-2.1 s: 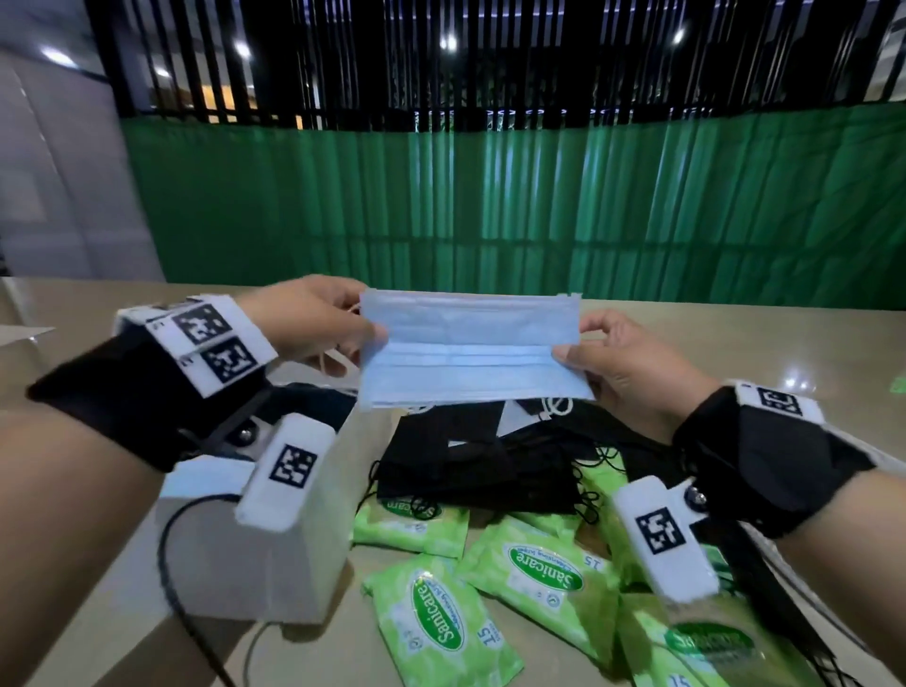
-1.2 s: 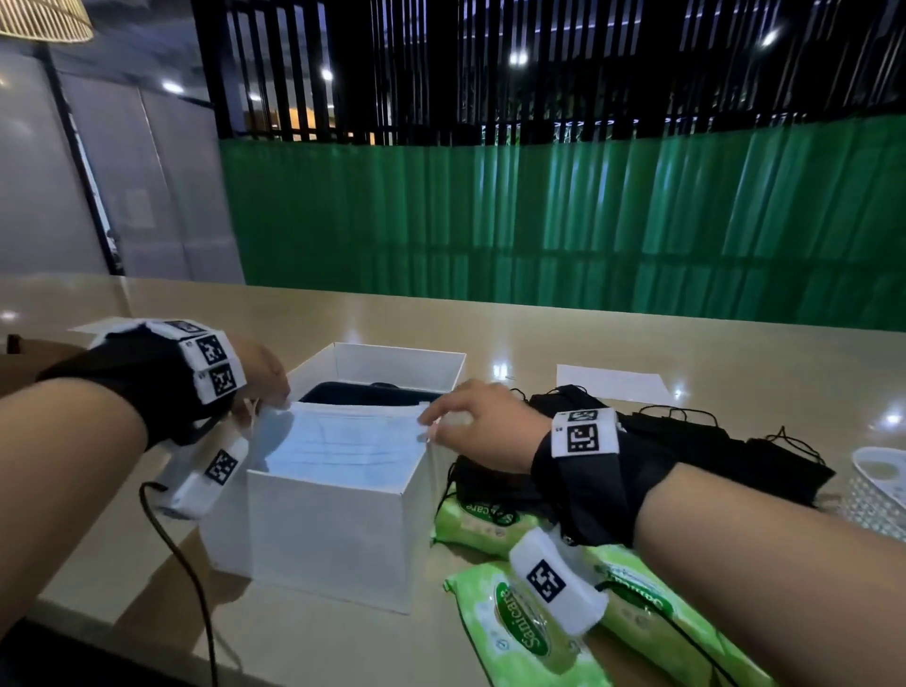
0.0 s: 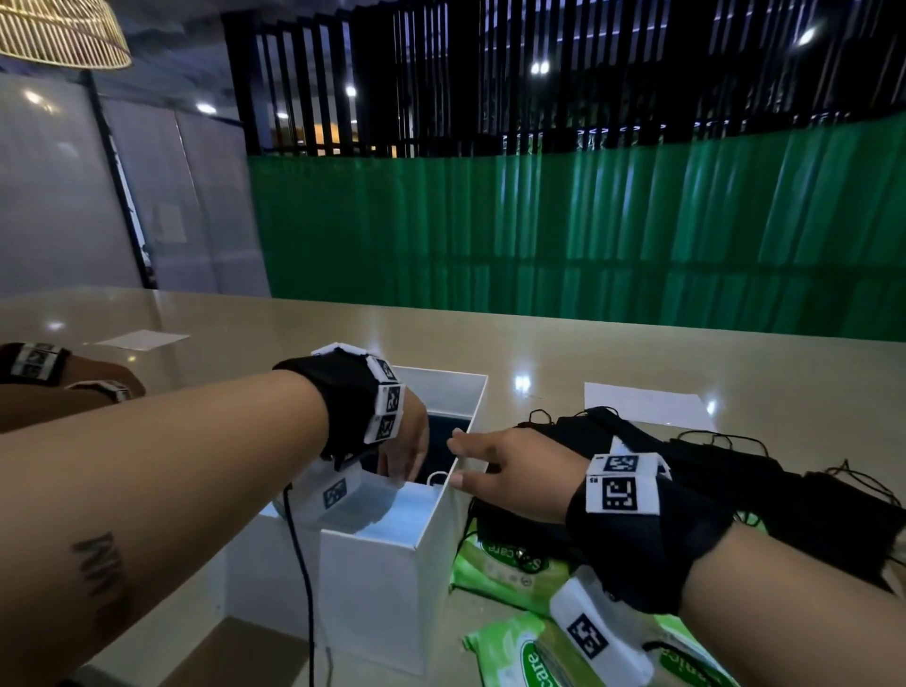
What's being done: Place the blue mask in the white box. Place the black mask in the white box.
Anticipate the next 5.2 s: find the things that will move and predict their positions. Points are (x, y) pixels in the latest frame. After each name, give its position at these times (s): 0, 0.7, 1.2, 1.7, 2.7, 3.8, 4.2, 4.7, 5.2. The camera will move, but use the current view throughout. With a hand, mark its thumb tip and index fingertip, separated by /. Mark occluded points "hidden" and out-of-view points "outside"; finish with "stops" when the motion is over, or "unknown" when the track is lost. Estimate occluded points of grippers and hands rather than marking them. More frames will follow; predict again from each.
stack of black face masks: (653, 550) (653, 550) (653, 550) (655, 524) (680, 470) (720, 506) (705, 493) (684, 471) (626, 471)
left hand: (398, 480)/(403, 477) (454, 425)/(466, 423) (691, 457)/(682, 436) (580, 542)/(579, 514) (645, 464)/(652, 442) (655, 468)/(668, 470) (660, 482)/(660, 446) (646, 447)/(604, 408) (609, 465)/(631, 464)
right hand: (448, 475)/(442, 437) (578, 453)/(557, 428) (792, 556)/(815, 569) (798, 640)/(813, 561) (728, 472)/(699, 495) (729, 502)/(703, 491) (711, 501)/(695, 488) (699, 503)/(695, 494) (788, 480)/(788, 491)

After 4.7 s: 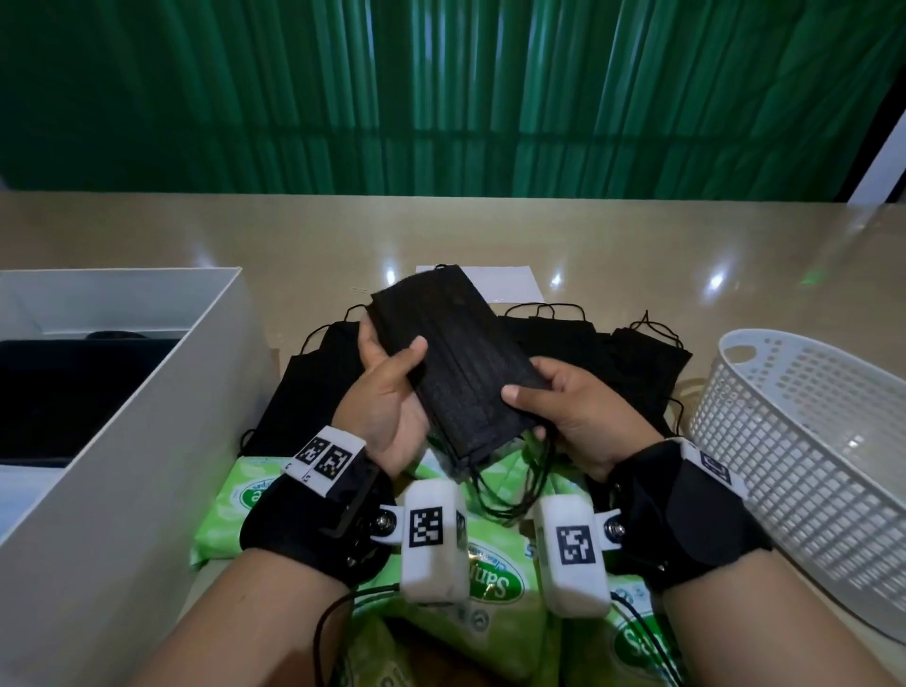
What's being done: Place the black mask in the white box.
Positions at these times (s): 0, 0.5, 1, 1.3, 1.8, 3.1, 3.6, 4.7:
stack of black face masks: (460, 363) (412, 370) (444, 383) (448, 388) (465, 381) (468, 405) (467, 409) (450, 369)
left hand: (436, 335)/(395, 292) (411, 360)/(438, 354) (428, 362)/(450, 364) (430, 363)/(456, 371) (396, 325)/(475, 352) (459, 380)/(476, 382) (461, 381)/(477, 383) (412, 335)/(455, 341)
right hand: (499, 389)/(495, 380) (587, 345)/(586, 357) (602, 430)/(638, 414) (641, 373)/(642, 372) (491, 350)/(493, 355) (562, 327)/(535, 311) (505, 288)/(510, 296) (474, 340)/(501, 338)

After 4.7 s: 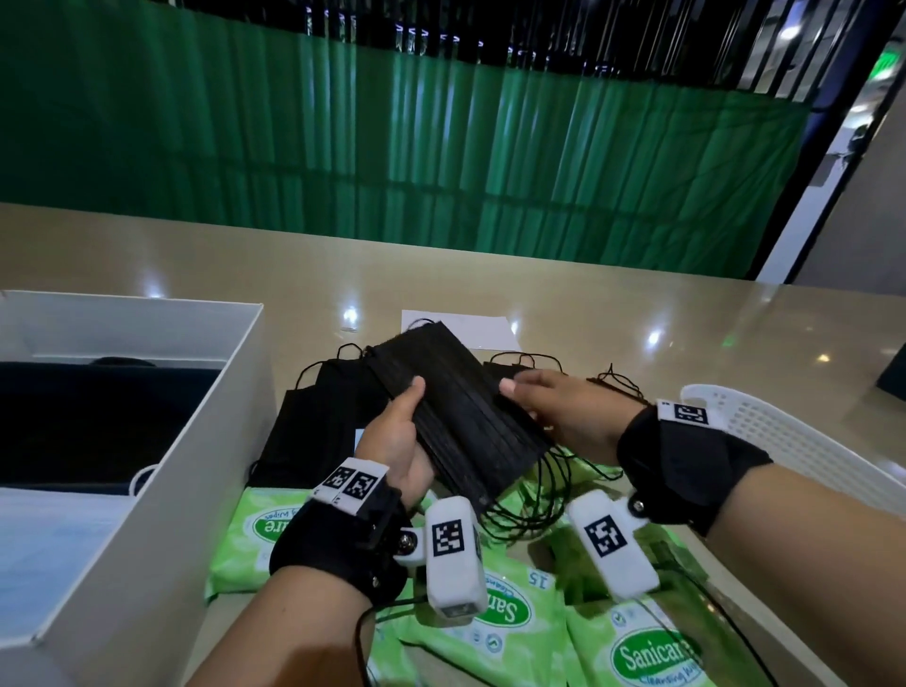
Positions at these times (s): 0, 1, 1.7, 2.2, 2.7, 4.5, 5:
stack of black face masks: (457, 411) (575, 311) (128, 198) outside (25, 433) stops
stack of black face masks: hidden hidden hidden hidden (291, 446) (412, 371) (455, 427)
left hand: (423, 378)/(457, 385) (411, 230)/(421, 243) outside outside outside (380, 385)/(383, 387) (420, 442)/(422, 431)
right hand: (488, 385)/(499, 384) (630, 323)/(652, 330) (453, 280)/(474, 252) (186, 346)/(160, 344) (351, 336)/(333, 340) (534, 435)/(545, 444) (638, 530)/(668, 519)

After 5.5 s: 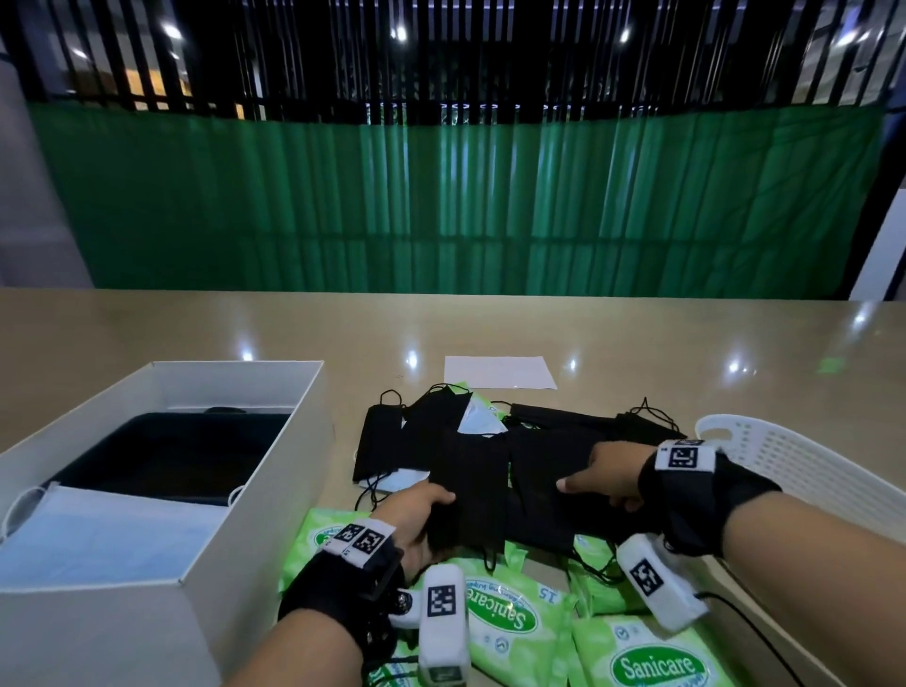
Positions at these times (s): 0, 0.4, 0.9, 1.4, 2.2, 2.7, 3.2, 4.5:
stack of black face masks: (467, 493) (472, 498) (462, 501) (462, 505) (462, 505) (461, 504) (461, 507) (420, 420)
left hand: (455, 502)/(467, 506) (453, 508)/(473, 496) (454, 509)/(474, 512) (453, 507)/(472, 514) (453, 500)/(471, 513) (452, 499)/(469, 507) (451, 497)/(469, 507) (406, 399)/(427, 393)
right hand: (552, 484)/(586, 486) (573, 504)/(590, 499) (612, 499)/(638, 504) (621, 506)/(635, 509) (623, 490)/(631, 490) (619, 472)/(647, 468) (624, 505)/(636, 498) (534, 498)/(545, 492)

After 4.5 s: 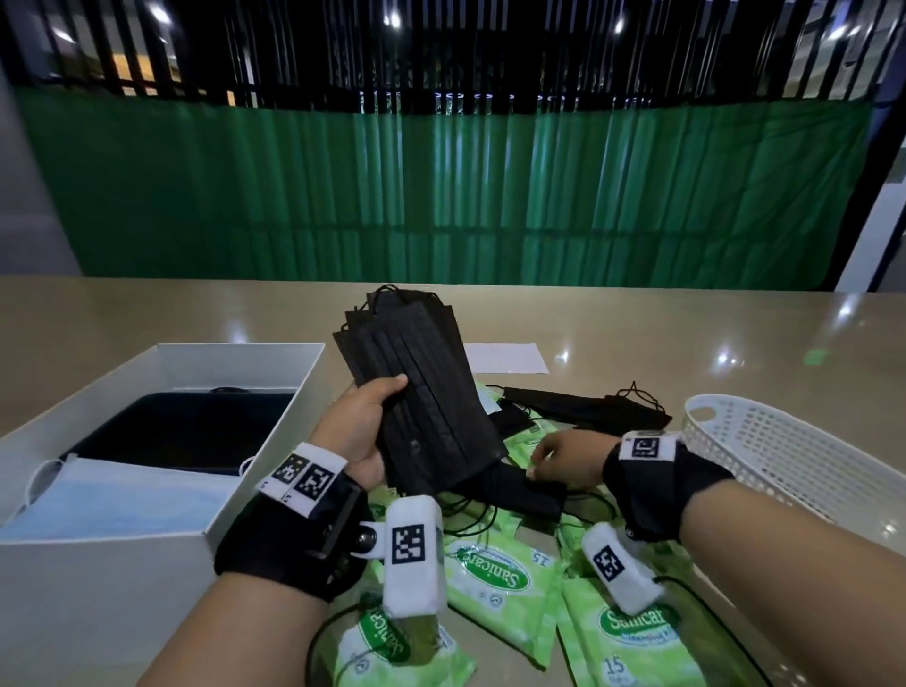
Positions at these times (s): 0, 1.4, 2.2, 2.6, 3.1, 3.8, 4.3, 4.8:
stack of black face masks: (420, 392) (486, 421) (509, 424) (506, 427) (510, 432) (472, 379) (538, 405) (498, 411)
left hand: (406, 376)/(426, 372) (422, 380)/(480, 398) (517, 380)/(505, 349) (507, 416)/(489, 383) (537, 423)/(518, 382) (443, 342)/(445, 332) (442, 356)/(449, 359) (423, 327)/(436, 308)
right hand: (526, 471)/(537, 467) (534, 418)/(529, 384) (541, 390)/(529, 365) (548, 408)/(535, 383) (535, 413)/(530, 385) (523, 422)/(514, 422) (585, 399)/(580, 395) (588, 403)/(591, 396)

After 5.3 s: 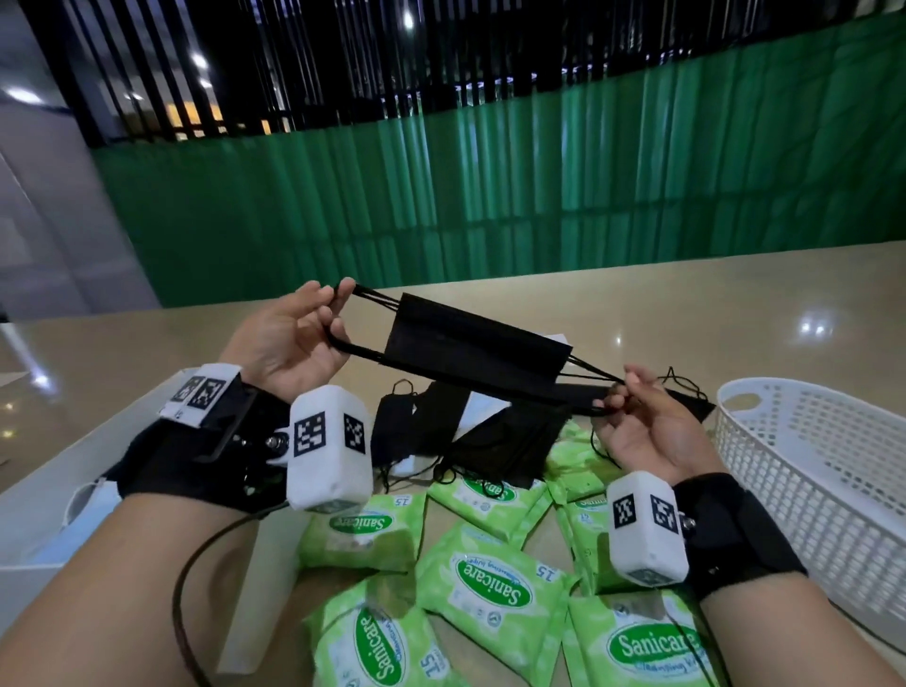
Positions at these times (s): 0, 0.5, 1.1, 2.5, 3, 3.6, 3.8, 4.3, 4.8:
stack of black face masks: (474, 351) (265, 348) (204, 448) stops
stack of black face masks: (507, 442) (507, 442) hidden (508, 446) (500, 450) (588, 414) (604, 420) (588, 409) (588, 414)
black pleated face mask: (395, 428) (395, 428) (395, 428) (393, 411) (425, 403) (491, 340) (522, 332) (583, 398) (586, 410)
left hand: (333, 292)/(315, 288) (125, 282)/(102, 275) (117, 394)/(103, 387) (397, 445)/(392, 435) (413, 425)/(410, 424) (450, 391)/(456, 356) (478, 383)/(500, 329) (543, 375)/(566, 379) (559, 428)/(533, 413)
right hand: (623, 375)/(632, 365) (408, 352)/(394, 351) (285, 408)/(266, 406) (531, 414)/(556, 417) (509, 429)/(535, 432) (610, 402)/(598, 389) (618, 399)/(630, 361) (641, 365)/(586, 378) (593, 389)/(582, 379)

